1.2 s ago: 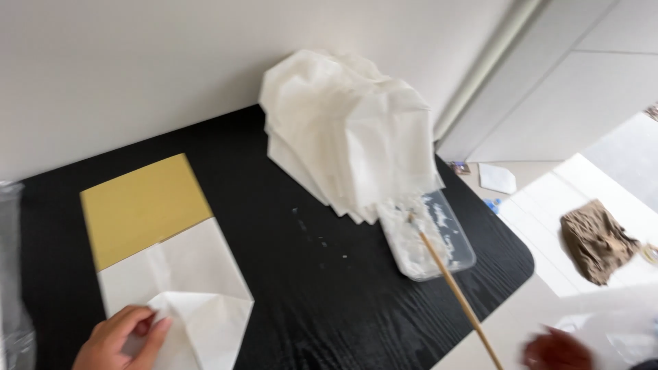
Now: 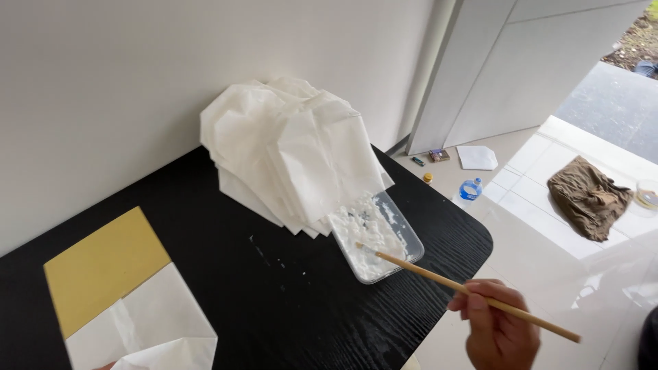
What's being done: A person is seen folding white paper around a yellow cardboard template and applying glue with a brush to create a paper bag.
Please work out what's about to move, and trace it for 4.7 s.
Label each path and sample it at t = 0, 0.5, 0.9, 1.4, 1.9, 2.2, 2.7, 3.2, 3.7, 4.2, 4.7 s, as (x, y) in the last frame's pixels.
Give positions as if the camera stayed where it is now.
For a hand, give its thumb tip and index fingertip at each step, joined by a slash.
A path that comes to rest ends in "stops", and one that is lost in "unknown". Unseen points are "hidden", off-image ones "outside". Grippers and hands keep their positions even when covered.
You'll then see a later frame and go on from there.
wooden-handled glue brush: (467, 291) (468, 279) (439, 262) (260, 321) (232, 325) (214, 341) (217, 345) (222, 332) (206, 285) (211, 283) (211, 282)
right hand: (479, 293)/(471, 287) (487, 281)/(478, 277) (506, 277)/(516, 290) (277, 304)/(272, 316) (241, 306)/(244, 317) (222, 327)/(225, 333) (221, 331)/(225, 337) (227, 319)/(232, 326) (216, 262)/(217, 276) (222, 258)/(224, 273) (223, 258)/(225, 273)

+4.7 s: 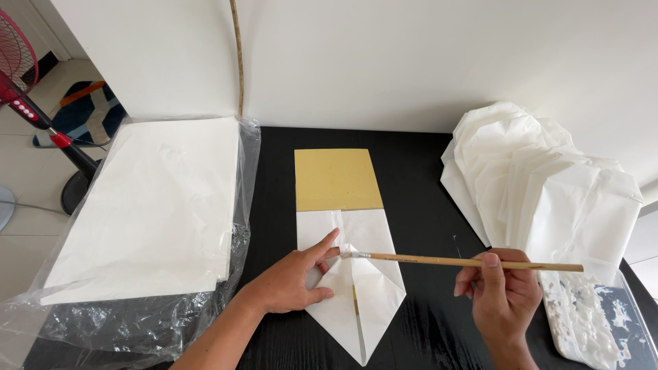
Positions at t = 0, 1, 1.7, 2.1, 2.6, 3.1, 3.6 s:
wooden-handled glue brush: (462, 262) (462, 256) (467, 257) (468, 257) (469, 258) (471, 263) (477, 270)
right hand: (492, 253)/(480, 265) (497, 256)/(490, 256) (502, 258)/(496, 258) (502, 257)/(495, 259) (502, 257)/(494, 259) (500, 260)/(493, 263) (503, 265)/(495, 268)

